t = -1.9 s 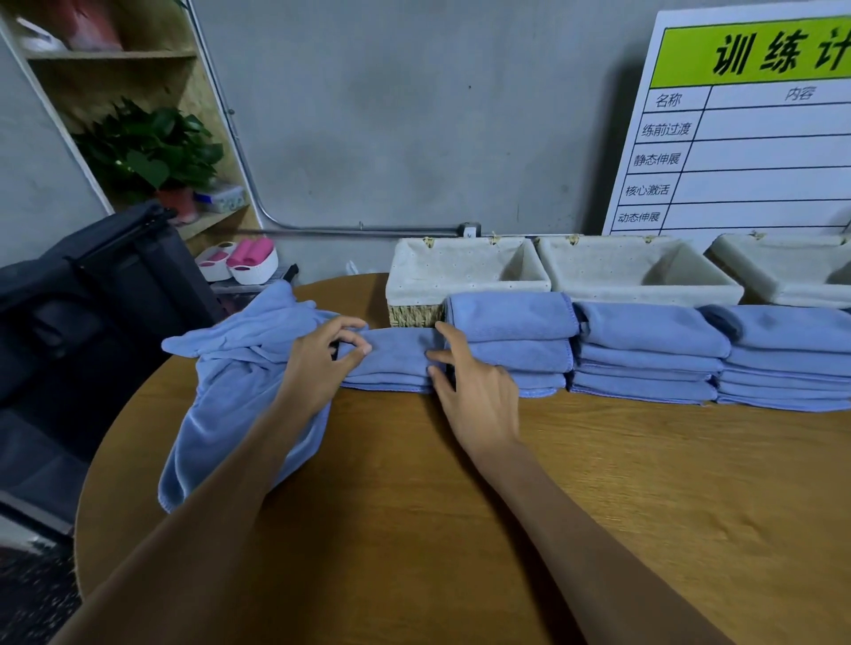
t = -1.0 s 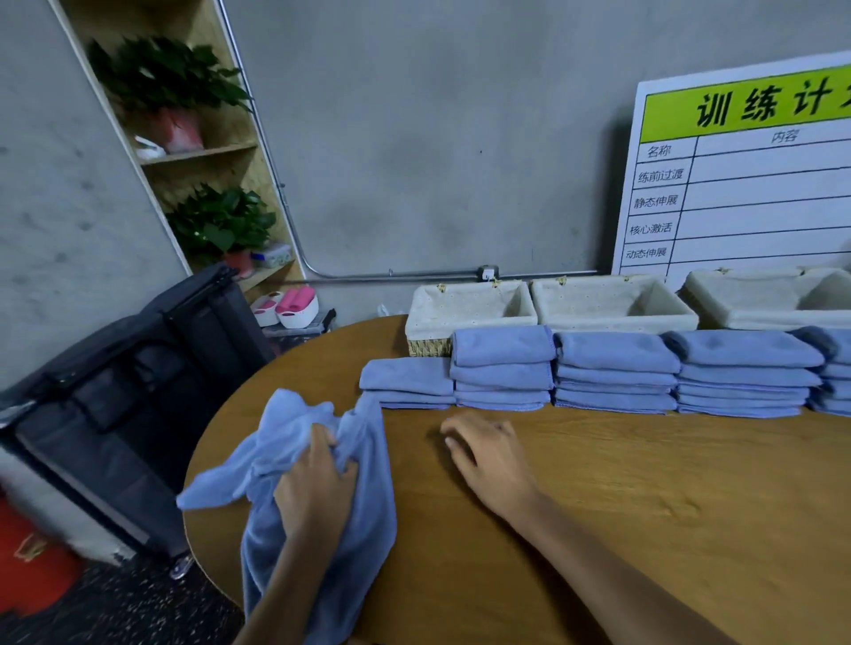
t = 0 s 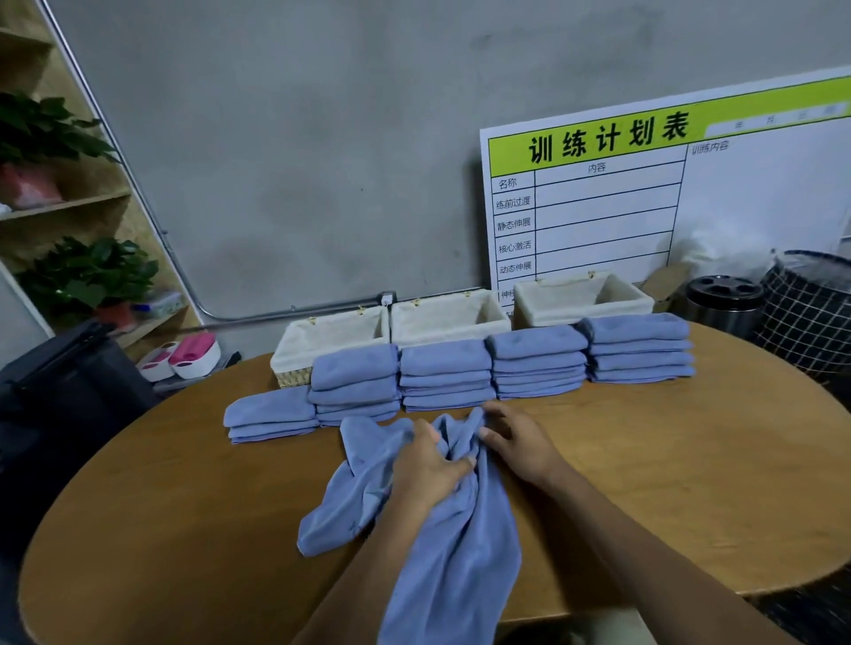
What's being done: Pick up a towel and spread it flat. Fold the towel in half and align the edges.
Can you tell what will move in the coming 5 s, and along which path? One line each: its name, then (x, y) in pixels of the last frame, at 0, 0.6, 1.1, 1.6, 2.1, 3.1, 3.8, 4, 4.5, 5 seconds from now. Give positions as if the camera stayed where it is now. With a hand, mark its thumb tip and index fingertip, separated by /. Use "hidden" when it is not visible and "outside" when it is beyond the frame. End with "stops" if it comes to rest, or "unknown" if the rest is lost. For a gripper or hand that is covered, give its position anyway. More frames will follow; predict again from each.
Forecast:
blue towel: (425, 519) (444, 476) (414, 409) (417, 373) (385, 324) (407, 361) (440, 452) (459, 486) (459, 514) (459, 515)
left hand: (471, 454)/(439, 443) (464, 397)/(461, 401) (362, 285)/(327, 297) (281, 248)/(252, 271) (183, 209)/(174, 221) (70, 197)/(68, 226) (161, 285)/(146, 295) (271, 372)/(258, 378) (306, 422)/(299, 421) (328, 463)/(319, 438)
right hand: (479, 431)/(481, 408) (474, 394)/(474, 374) (454, 306)/(487, 339) (498, 186)/(552, 204) (550, 127)/(639, 143) (622, 124)/(740, 138) (612, 195)/(721, 194) (569, 318)/(628, 324) (565, 381)/(582, 379) (560, 422)/(554, 400)

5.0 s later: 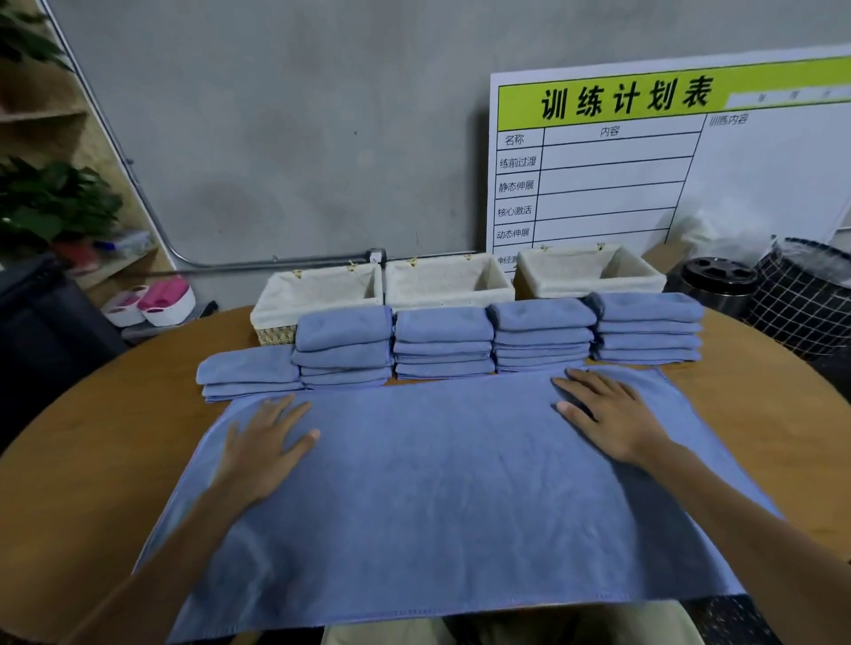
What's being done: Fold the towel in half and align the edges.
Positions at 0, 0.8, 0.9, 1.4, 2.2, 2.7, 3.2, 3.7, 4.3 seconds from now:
blue towel: (452, 492) (450, 488) (449, 490) (451, 481) (444, 469) (449, 465) (448, 458) (444, 449) (448, 450)
left hand: (312, 429)/(303, 402) (283, 388)/(285, 399) (284, 389)/(285, 397) (289, 379)/(283, 387) (277, 409)/(269, 415) (265, 488)/(272, 470) (262, 483)/(277, 465) (255, 514)/(275, 489) (464, 444)/(460, 404)
right hand: (565, 403)/(555, 377) (588, 358)/(592, 366) (587, 354)/(589, 362) (578, 350)/(582, 357) (594, 376)/(598, 380) (651, 449)/(654, 454) (647, 442)/(645, 444) (676, 479)/(658, 468) (474, 423)/(470, 396)

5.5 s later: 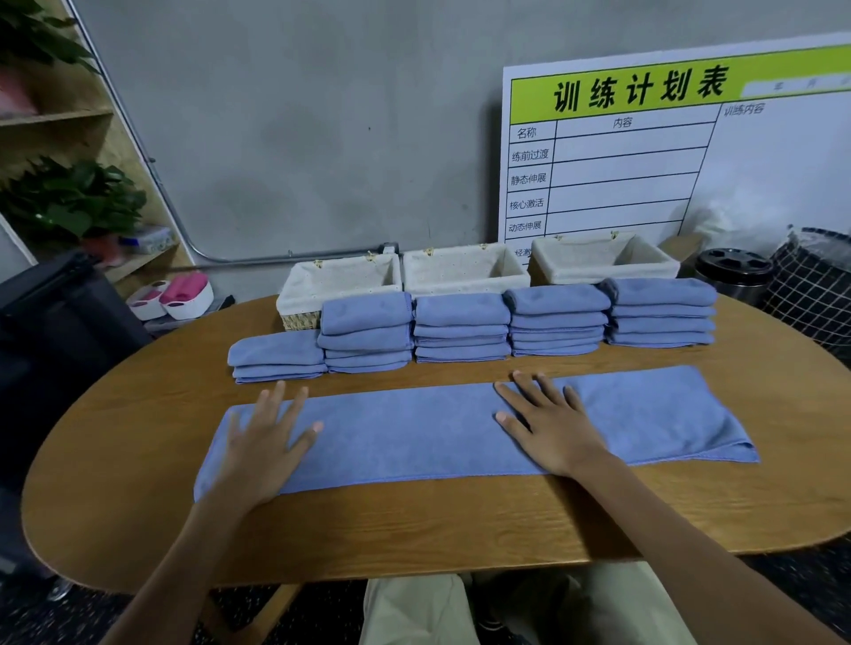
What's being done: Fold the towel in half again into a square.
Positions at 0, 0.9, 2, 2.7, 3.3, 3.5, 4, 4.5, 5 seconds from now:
blue towel: (459, 431) (459, 431) (462, 433) (516, 433) (472, 427) (400, 428) (372, 436) (372, 436) (379, 434)
left hand: (318, 426)/(300, 392) (428, 432)/(410, 388) (695, 387)/(686, 377) (717, 363)/(724, 344) (508, 252)/(555, 277) (369, 240)/(427, 270) (224, 292)/(284, 322) (397, 408)/(404, 394) (341, 420)/(327, 384)
right hand: (500, 411)/(499, 378) (612, 414)/(599, 376) (719, 413)/(717, 411) (736, 397)/(755, 412) (556, 346)/(566, 361) (419, 342)/(432, 356) (251, 396)/(265, 406) (419, 405)/(411, 398) (433, 407)/(432, 371)

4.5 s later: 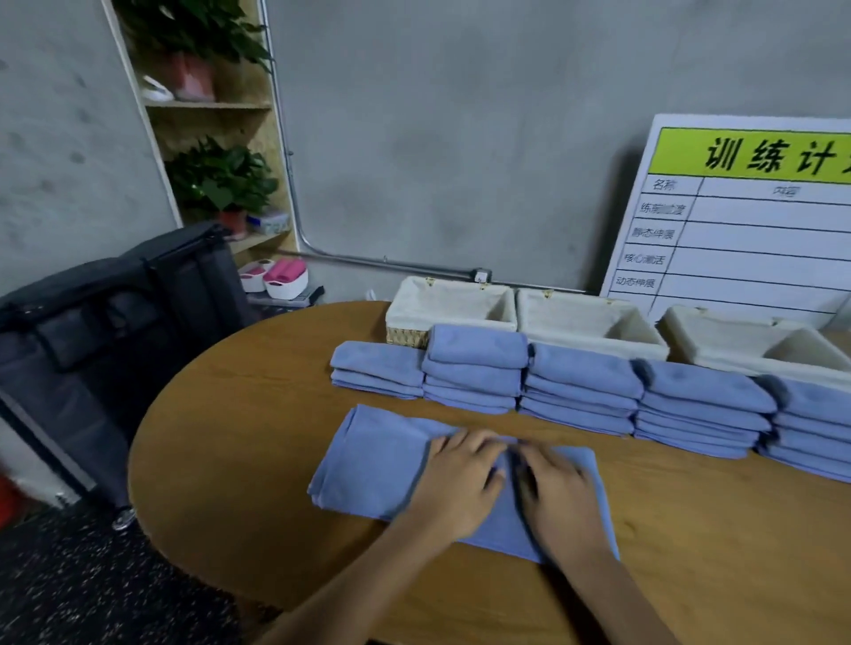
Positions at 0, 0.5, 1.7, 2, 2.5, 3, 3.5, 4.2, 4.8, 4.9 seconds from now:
blue towel: (459, 481) (470, 484) (655, 540) (683, 552) (690, 541) (610, 504) (588, 511) (595, 512) (607, 533) (605, 529)
left hand: (501, 464)/(503, 446) (440, 461)/(422, 411) (831, 520)/(814, 511) (839, 531)/(850, 517) (782, 454)/(806, 447) (608, 332)/(640, 375) (560, 425)/(566, 423) (601, 513)/(582, 434) (620, 567)/(620, 537) (625, 617)/(622, 560)
right hand: (523, 466)/(511, 454) (553, 481)/(540, 430) (826, 549)/outside outside outside (633, 470)/(634, 469) (632, 456)/(625, 474) (642, 512)/(635, 470) (669, 576)/(662, 565) (666, 584)/(660, 563)

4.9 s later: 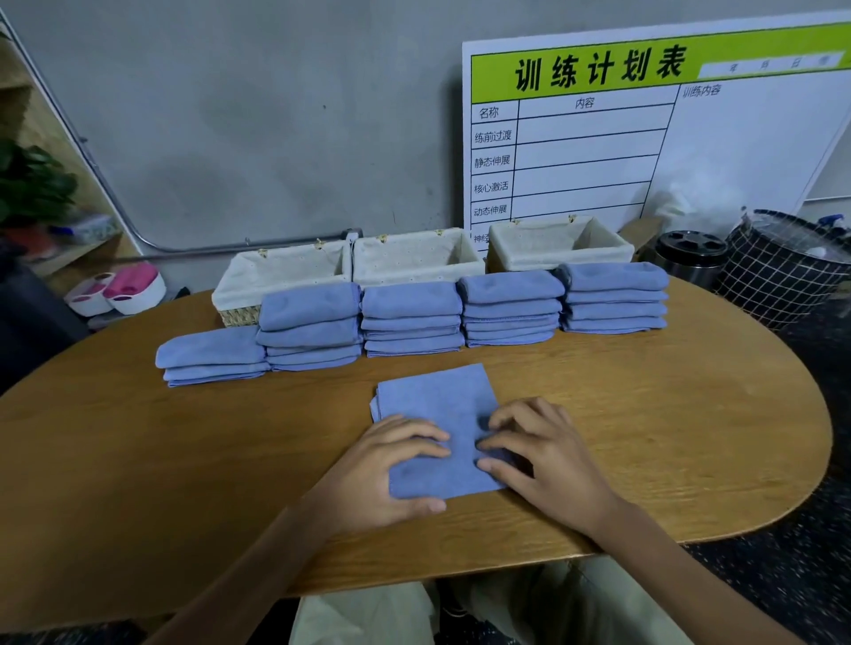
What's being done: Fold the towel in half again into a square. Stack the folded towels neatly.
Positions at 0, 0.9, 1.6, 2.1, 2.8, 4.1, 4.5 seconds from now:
blue towel: (439, 431) (432, 397) (436, 397) (431, 406) (407, 404) (209, 330) (213, 334)
left hand: (447, 495)/(449, 451) (416, 382)/(362, 325) (409, 375)/(363, 329) (395, 378)/(361, 330) (411, 398)/(354, 336) (194, 332)/(171, 310) (203, 331)/(182, 308)
right hand: (479, 457)/(480, 442) (457, 374)/(476, 328) (451, 369)/(477, 326) (449, 382)/(470, 362) (414, 405)/(455, 353) (238, 321)/(252, 257) (245, 325)/(252, 262)

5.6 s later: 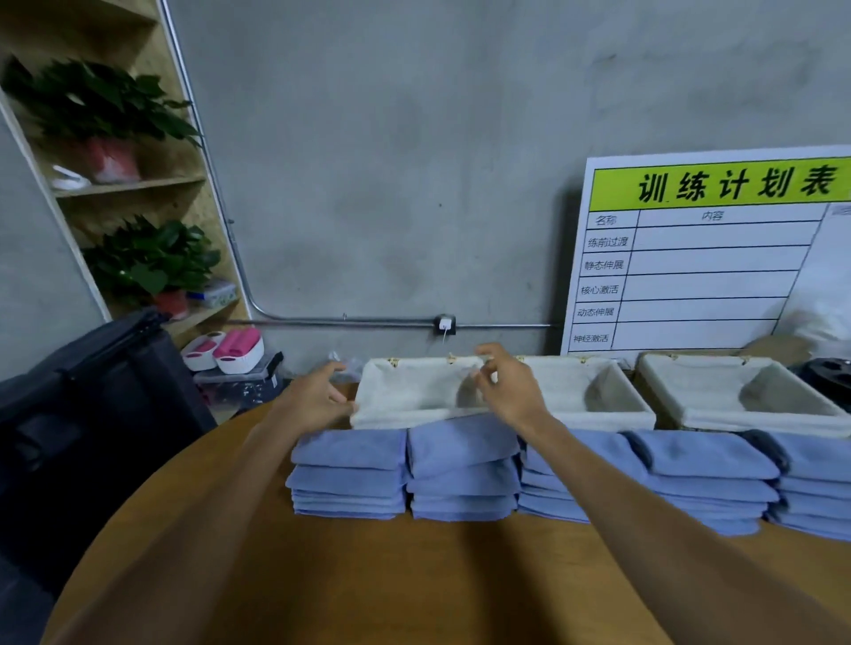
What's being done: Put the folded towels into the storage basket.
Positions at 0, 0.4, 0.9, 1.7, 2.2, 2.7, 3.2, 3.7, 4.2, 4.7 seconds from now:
wicker basket with white liner: (420, 394) (423, 395) (418, 344) (613, 522) outside outside outside stops
bundle of folded blue towels: (463, 453) (463, 453) (463, 453) (463, 453) (463, 453) (463, 453) (463, 453) (454, 450) (561, 478) outside
left hand: (360, 403)/(346, 368) (369, 394)/(355, 363) (348, 340)/(334, 305) (454, 479)/(424, 388) outside/(531, 585) outside/(521, 585) (435, 452)/(447, 447) (464, 452)/(463, 432) (588, 480)/(549, 439) outside/(584, 568)
right hand: (477, 374)/(475, 357) (480, 376)/(482, 358) (476, 321)/(484, 298) (773, 440)/(757, 433) outside outside (659, 473)/(665, 477) (574, 463)/(578, 458) (619, 466)/(612, 414) outside/(650, 524)

